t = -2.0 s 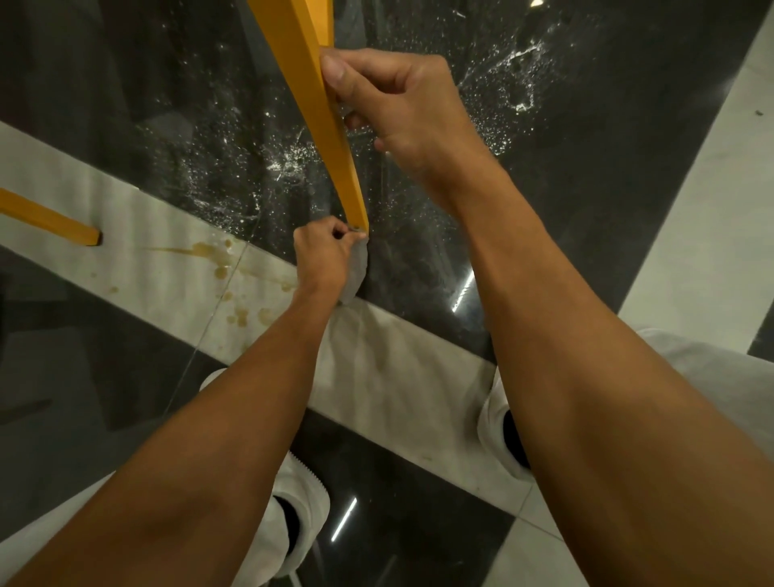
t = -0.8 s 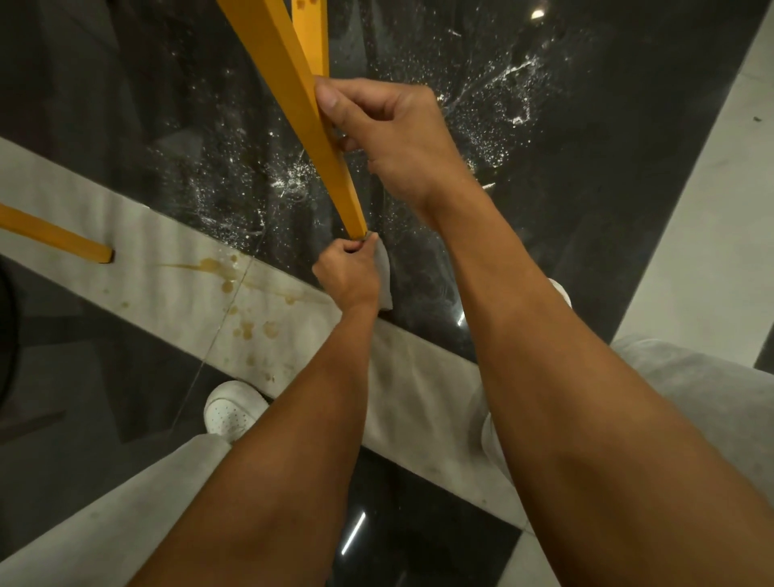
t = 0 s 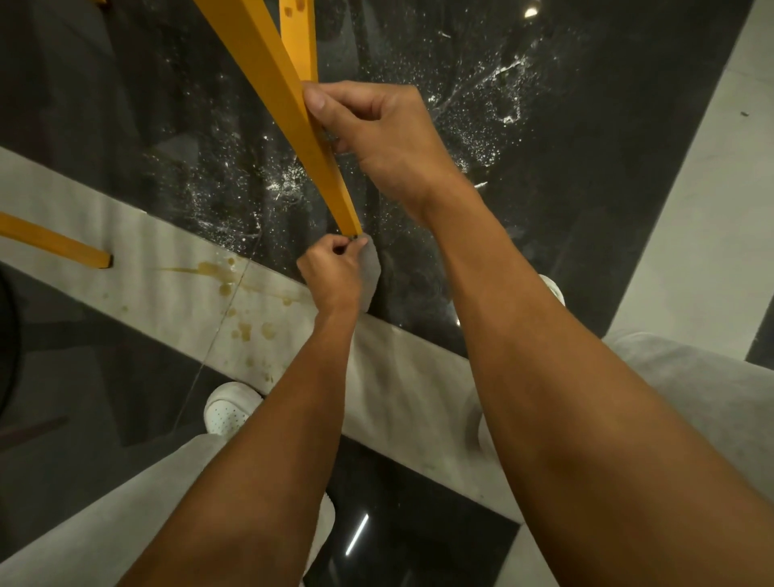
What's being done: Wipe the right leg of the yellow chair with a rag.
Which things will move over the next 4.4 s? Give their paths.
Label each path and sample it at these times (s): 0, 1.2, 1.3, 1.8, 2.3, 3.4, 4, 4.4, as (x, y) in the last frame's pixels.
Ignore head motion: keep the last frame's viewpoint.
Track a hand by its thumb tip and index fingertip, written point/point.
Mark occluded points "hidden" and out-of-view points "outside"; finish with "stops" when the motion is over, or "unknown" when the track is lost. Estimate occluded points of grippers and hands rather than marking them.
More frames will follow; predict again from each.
yellow slatted armchair: (260, 54) outside outside hidden outside outside outside outside
gray rag: (368, 271) (355, 270) (353, 266) (336, 182) (330, 215) (353, 171) (339, 174) (358, 205)
left hand: (364, 238)/(357, 246) (336, 233)/(340, 214) (336, 237)/(344, 211) (272, 190)/(261, 156) (277, 156)/(276, 97) outside/(260, 3) (223, 98)/(221, 140) (241, 146)/(227, 168)
right hand: (319, 106)/(308, 97) (346, 209)/(341, 193) (340, 204)/(339, 186) (318, 104)/(324, 103) (323, 153)/(326, 144) (337, 71)/(325, 63) (317, 70)/(294, 64) (311, 109)/(291, 108)

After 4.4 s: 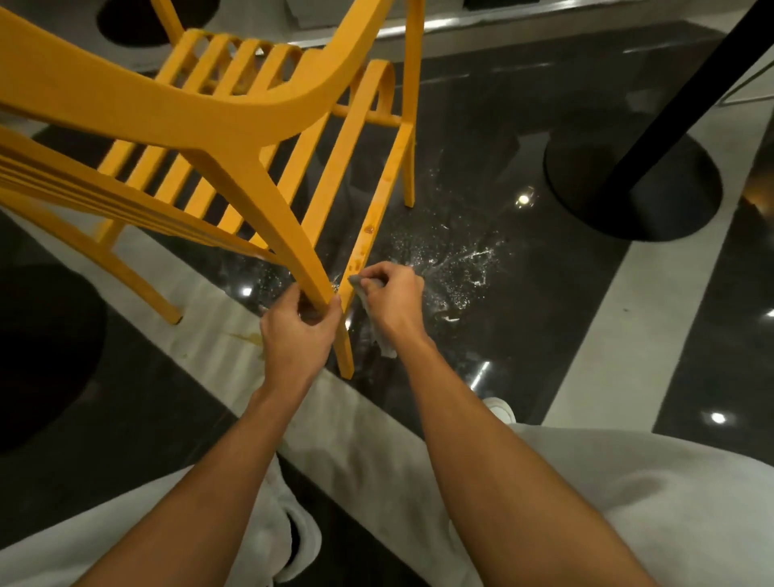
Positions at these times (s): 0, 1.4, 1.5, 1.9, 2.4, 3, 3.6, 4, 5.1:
yellow slatted armchair: (224, 176) (232, 192) (236, 197) (237, 204) (240, 212) (239, 212) (237, 216) (239, 216) (232, 210)
gray rag: (377, 324) (394, 326) (399, 325) (404, 316) (351, 283) (352, 276) (356, 271) (368, 252) (364, 254)
left hand: (338, 295)/(329, 301) (361, 323)/(366, 344) (363, 320)/(362, 321) (378, 319)/(353, 296) (397, 338)/(339, 301) (390, 331)/(342, 291) (385, 326)/(344, 285) (381, 321)/(345, 278) (387, 310)/(346, 271)
right hand: (367, 280)/(358, 279) (366, 285)/(369, 285) (368, 283)/(370, 284) (375, 276)/(375, 276) (354, 282)/(356, 279) (356, 277)/(358, 277) (363, 267)/(364, 268) (373, 249)/(373, 253) (375, 259)/(367, 258)

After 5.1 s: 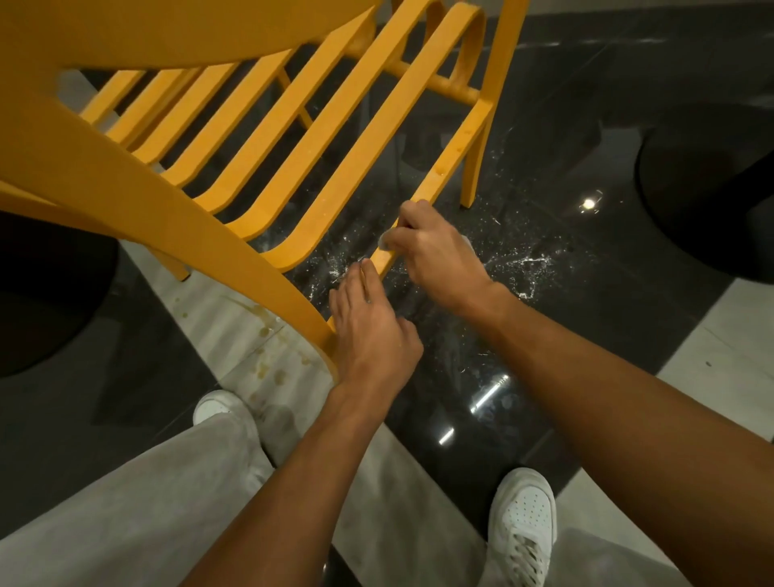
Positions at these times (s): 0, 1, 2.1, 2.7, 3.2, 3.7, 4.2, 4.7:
yellow slatted armchair: (224, 157) (235, 165) (246, 165) (234, 157) (241, 162) (239, 163) (243, 161) (245, 156)
gray rag: (387, 240) (401, 217) (410, 202) (442, 156) (445, 150) (453, 148) (446, 148) (421, 187)
left hand: (403, 315)/(361, 257) (407, 297)/(368, 237) (416, 259)/(389, 217) (409, 264)/(381, 221) (421, 237)/(395, 198) (421, 237)/(396, 196) (417, 245)/(394, 203) (415, 251)/(389, 208)
right hand: (400, 249)/(391, 245) (407, 222)/(401, 216) (421, 208)/(413, 204) (451, 159)/(447, 155) (451, 153)/(448, 152) (458, 149)/(455, 149) (453, 147)/(449, 145) (433, 190)/(426, 190)

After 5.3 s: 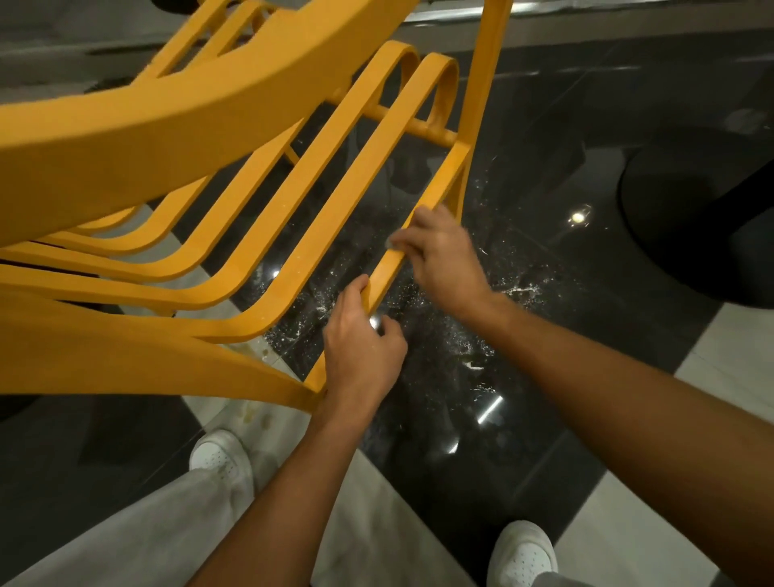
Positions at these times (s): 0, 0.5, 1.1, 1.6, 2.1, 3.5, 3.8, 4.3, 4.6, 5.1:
yellow slatted armchair: (218, 212) (211, 210) (216, 216) (213, 214) (217, 211) (221, 199) (166, 177) (94, 172) (99, 156) (197, 113)
gray rag: (393, 244) (388, 248) (375, 272) (430, 183) (398, 251) (390, 319) (458, 416) hidden hidden hidden
left hand: (387, 313)/(363, 273) (379, 321)/(351, 281) (375, 334)/(346, 294) (380, 316)/(353, 278) (378, 327)/(354, 286) (380, 362)/(355, 309) (315, 403)/(327, 390) (145, 409)/(160, 376) (176, 415)/(176, 369) (334, 388)/(318, 319)
right hand: (404, 244)/(397, 245) (395, 245)/(389, 247) (383, 270)/(377, 273) (431, 182)/(428, 184) (409, 252)/(403, 255) (387, 318)/(381, 312) (350, 356)/(353, 339) (221, 408)/(252, 362) (228, 393)/(258, 356) (445, 317)/(454, 290)

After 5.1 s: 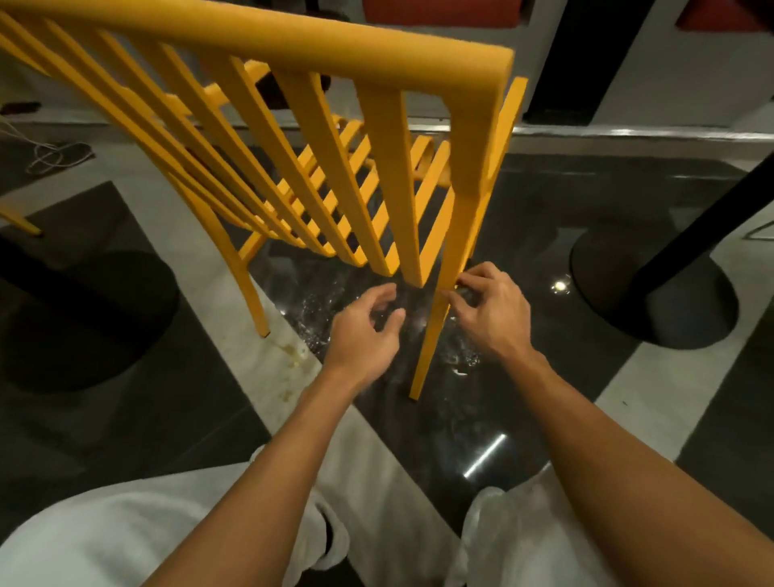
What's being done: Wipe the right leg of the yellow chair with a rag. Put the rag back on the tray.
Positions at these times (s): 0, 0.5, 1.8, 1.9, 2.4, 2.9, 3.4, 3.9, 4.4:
yellow slatted armchair: (339, 194) (366, 177) (442, 184) (442, 183) (424, 164) stops
gray rag: hidden (558, 269) hidden hidden (559, 339) (579, 277) outside outside outside
left hand: (399, 310)/(392, 284) (326, 229)/(294, 208) (415, 229)/(379, 203) (413, 228)/(379, 201) (441, 264)/(404, 247) (582, 230)/(567, 235) outside outside outside
right hand: (446, 290)/(450, 282) (481, 257)/(502, 254) (598, 219)/(612, 225) (599, 219)/(609, 226) (565, 265)/(574, 267) (583, 233)/(577, 225) outside outside outside

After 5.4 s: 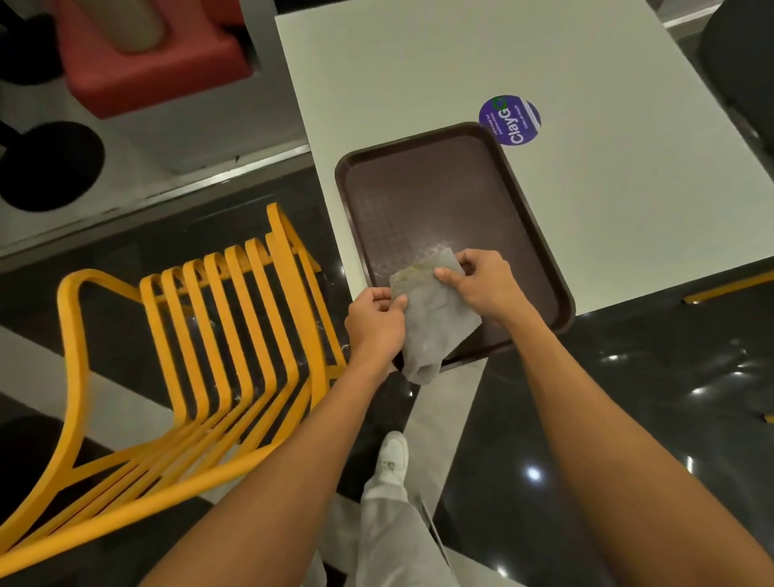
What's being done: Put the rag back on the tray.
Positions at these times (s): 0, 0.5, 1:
left hand: (405, 290)/(400, 290) (404, 277)/(400, 271) (389, 300)/(383, 283)
right hand: (435, 268)/(440, 271) (458, 280)/(447, 277) (451, 291)/(461, 270)

